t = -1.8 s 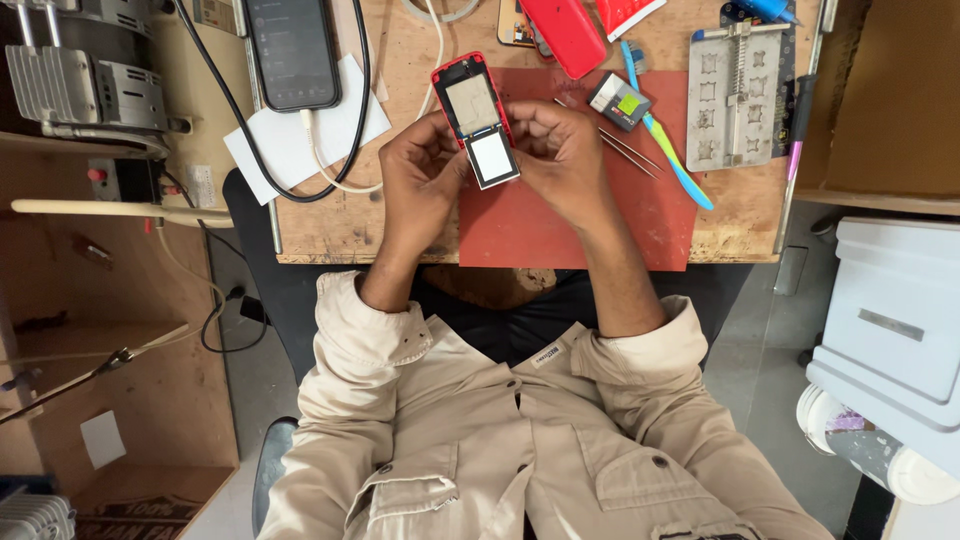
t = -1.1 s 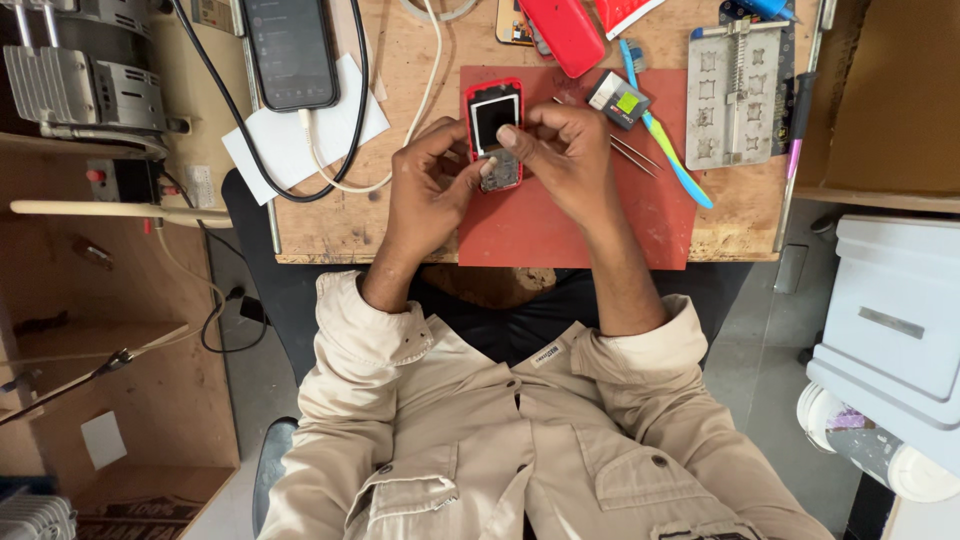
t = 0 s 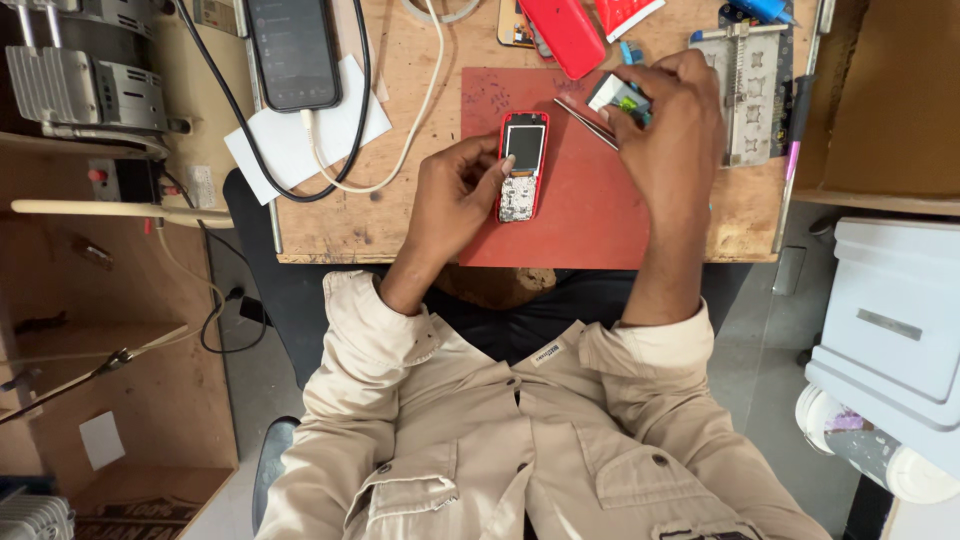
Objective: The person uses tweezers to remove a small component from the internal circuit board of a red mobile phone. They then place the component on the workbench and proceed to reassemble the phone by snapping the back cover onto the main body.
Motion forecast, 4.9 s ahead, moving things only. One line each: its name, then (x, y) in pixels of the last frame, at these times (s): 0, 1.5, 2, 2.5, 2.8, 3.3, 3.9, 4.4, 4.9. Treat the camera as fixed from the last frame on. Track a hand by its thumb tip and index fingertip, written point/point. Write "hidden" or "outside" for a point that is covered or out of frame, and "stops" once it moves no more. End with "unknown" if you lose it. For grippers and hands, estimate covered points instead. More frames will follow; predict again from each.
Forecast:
red phone body with screen and circuit board: (522, 166) (518, 166) (518, 166) (518, 166) (520, 164) (506, 158) (522, 148) (521, 115) (504, 88)
metal tweezers: (590, 125) (575, 126) (588, 110) (587, 107) (578, 107) (653, 160) stops
right hand: (606, 113)/(625, 67) (542, 118)/(546, 89) (558, 106)/(558, 79) (573, 93)/(580, 97) (576, 103)/(588, 114) (529, 146)/(537, 120) (530, 130)/(535, 115) (546, 101)/(548, 77) (539, 118)/(539, 87)

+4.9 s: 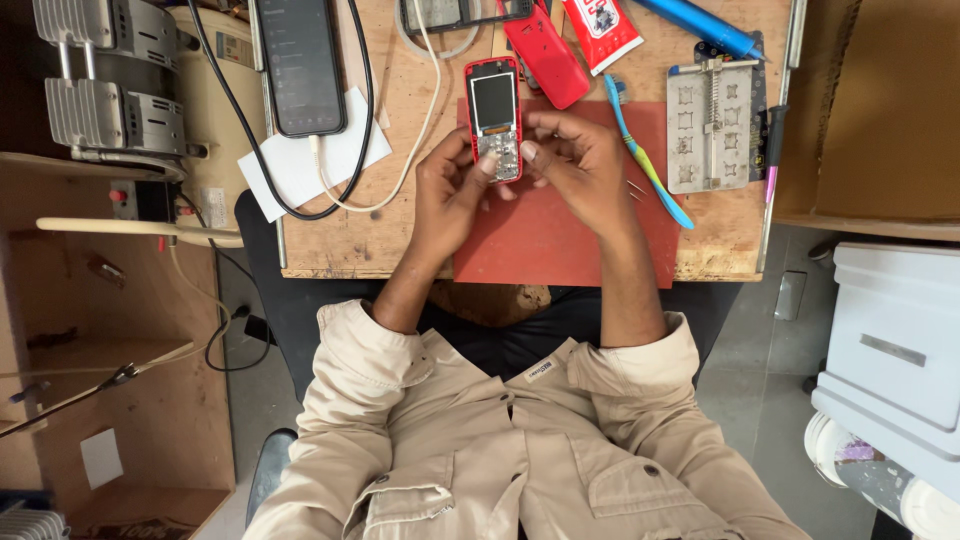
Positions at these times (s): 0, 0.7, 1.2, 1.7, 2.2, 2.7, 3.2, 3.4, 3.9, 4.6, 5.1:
metal tweezers: (633, 189) (572, 146) (568, 157) (545, 169) (606, 126) (565, 133) stops
left hand: (495, 159)/(499, 135) (484, 154)/(485, 117) stops
right hand: (527, 148)/(526, 119) (587, 158)/(595, 135) (597, 144)/(589, 124) (560, 185)/(571, 177) (585, 121)/(608, 92) (547, 134)/(560, 122) (553, 126)/(563, 120) (555, 125)/(564, 121) (552, 127)/(563, 124) stops

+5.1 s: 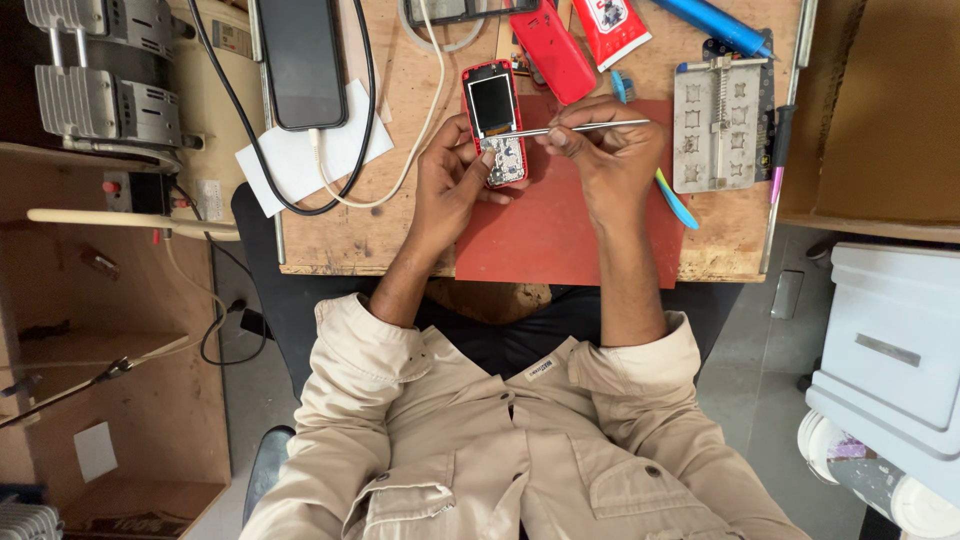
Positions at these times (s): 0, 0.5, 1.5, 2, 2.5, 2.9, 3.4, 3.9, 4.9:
red phone body with screen and circuit board: (495, 123) (494, 124) (489, 126) (512, 170) (540, 181) (537, 188) (528, 190) (522, 195) (518, 201)
metal tweezers: (570, 129) (568, 130) (637, 115) (607, 116) (615, 102) (583, 99) (556, 73) (535, 49) (615, 103)
red phone back cover: (555, 52) (555, 52) (555, 52) (555, 52) (555, 52) (556, 44) (536, 38) (525, 21) (555, 83)
left hand: (490, 152)/(490, 117) (490, 151)/(491, 116) (488, 143)/(493, 129) (490, 178)/(507, 144) (522, 202)/(537, 148) (522, 222)/(539, 160) (517, 219)/(533, 160) (518, 223)/(526, 163) (508, 217)/(503, 142)
right hand: (552, 126)/(562, 119) (548, 129)/(559, 121) (606, 116)/(627, 69) (606, 144)/(610, 117) (589, 121)/(609, 100) (555, 113)/(579, 73) (541, 80)/(564, 49) (521, 56)/(555, 14) (576, 119)/(604, 50)

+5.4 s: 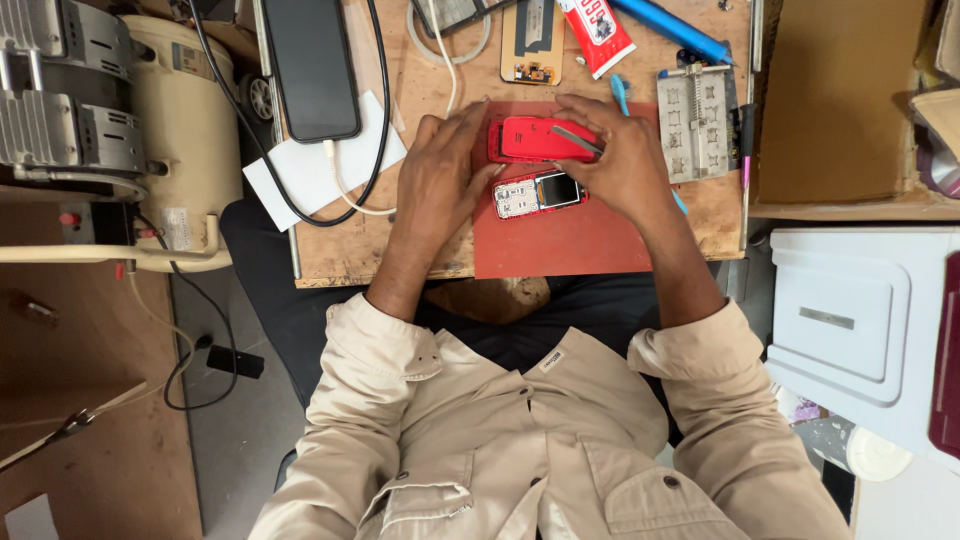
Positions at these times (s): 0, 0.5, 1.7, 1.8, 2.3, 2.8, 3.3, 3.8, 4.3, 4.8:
red phone body with screen and circuit board: (538, 195) (538, 195) (538, 195) (538, 195) (538, 195) (538, 195) (538, 195) (554, 192) (516, 182) (510, 165)
metal tweezers: (578, 141) (570, 141) (567, 150) (570, 145) (623, 108) (627, 119) (658, 129) stops
red phone back cover: (546, 138) (537, 141) (534, 144) (534, 142) (581, 106) (573, 119) stops
red phone front cover with keypad: (537, 144) (534, 149) (531, 153) (531, 152) (524, 154) (517, 162) (600, 264) (657, 301) (623, 99) (545, 163)
left hand: (495, 172)/(480, 99) (501, 173)/(492, 103) (503, 172)/(491, 104) (505, 172)/(490, 100) (495, 184)/(483, 112) (481, 194)/(453, 133) (531, 309)/(524, 283) (564, 226)/(554, 171) (530, 196)/(509, 161) (516, 189)/(506, 126)
right hand: (563, 164)/(565, 94) (556, 168)/(557, 92) (546, 171)/(554, 111) (548, 166)/(556, 107) (590, 136)/(608, 73) (606, 137)/(614, 88) (662, 217)/(640, 176) (741, 303)/(673, 273) (623, 152)/(651, 79) (535, 196)/(545, 143)

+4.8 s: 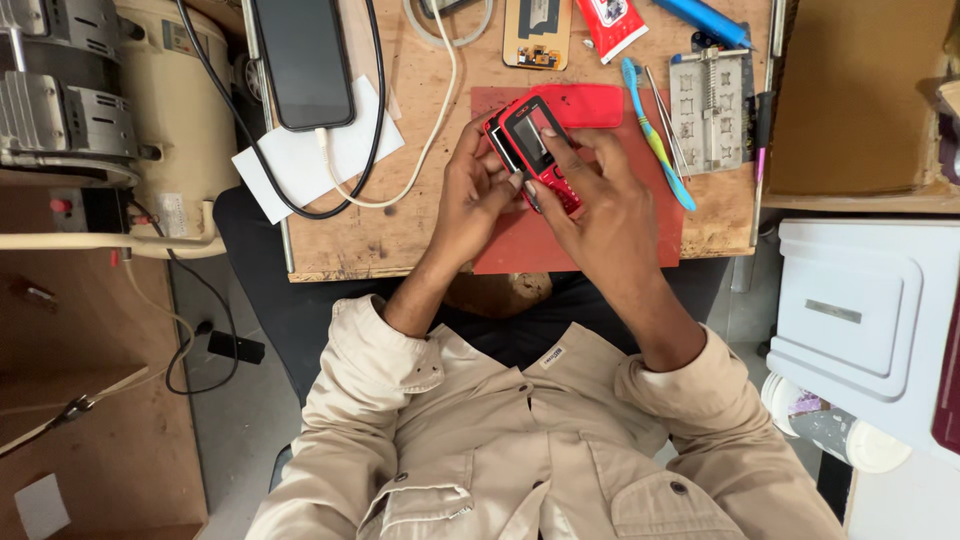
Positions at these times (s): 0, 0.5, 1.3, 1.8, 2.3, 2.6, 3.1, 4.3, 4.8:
red phone body with screen and circuit board: (510, 153) (523, 163) (530, 167) (523, 169) (528, 179) (522, 177) (533, 184) (526, 180) (526, 188)
red phone front cover with keypad: (546, 153) (533, 154) (528, 177) (523, 178) (528, 185) (521, 184) (533, 191) stops
left hand: (515, 179)/(505, 112) (505, 167)/(498, 110) (509, 166)/(508, 152) (507, 173)/(500, 159) (526, 189)/(520, 175) (523, 187)/(517, 173) (529, 198)/(522, 183) (522, 187)/(516, 167) (529, 192)/(525, 181)
right hand: (535, 188)/(547, 132) (527, 193)/(533, 139) (550, 186)/(550, 160) (568, 184)/(563, 162) (548, 189)/(554, 171) (553, 191)/(560, 160) (543, 211)/(551, 171) (532, 198)/(539, 163) (531, 203)/(541, 177)

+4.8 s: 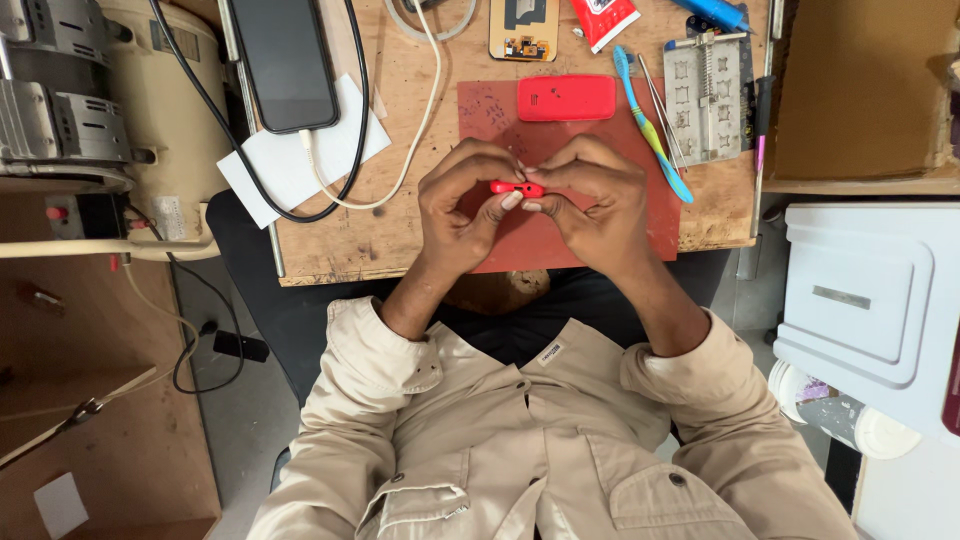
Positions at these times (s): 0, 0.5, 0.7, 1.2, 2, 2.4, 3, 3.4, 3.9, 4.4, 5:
red phone body with screen and circuit board: (518, 186) (508, 171) (511, 177) (505, 167) (505, 161) (510, 182) (523, 188) (521, 169) (517, 179) (516, 180) (513, 189)
red phone front cover with keypad: (518, 192) (506, 178) (509, 181) (503, 173) (504, 170) (510, 188) (523, 196) (518, 194) (518, 191) (517, 196) (513, 205)
left hand: (520, 190)/(515, 178) (498, 174)/(498, 157) (518, 186)/(513, 169) (496, 161)/(487, 154) (496, 169)/(491, 140) (516, 190)/(513, 168) (510, 198)/(513, 167) (493, 182)/(545, 133) (493, 192)/(548, 141) (481, 190)/(537, 179) (480, 195)/(539, 187)
right hand: (523, 201)/(532, 174) (517, 189)/(530, 165) (520, 191)/(531, 172) (512, 193)/(523, 162) (523, 180)/(530, 156) (520, 196)/(530, 164) (529, 200)/(532, 173) (531, 182)/(549, 154) (518, 198)/(547, 172) (516, 198)/(547, 182) (517, 206)/(544, 196)

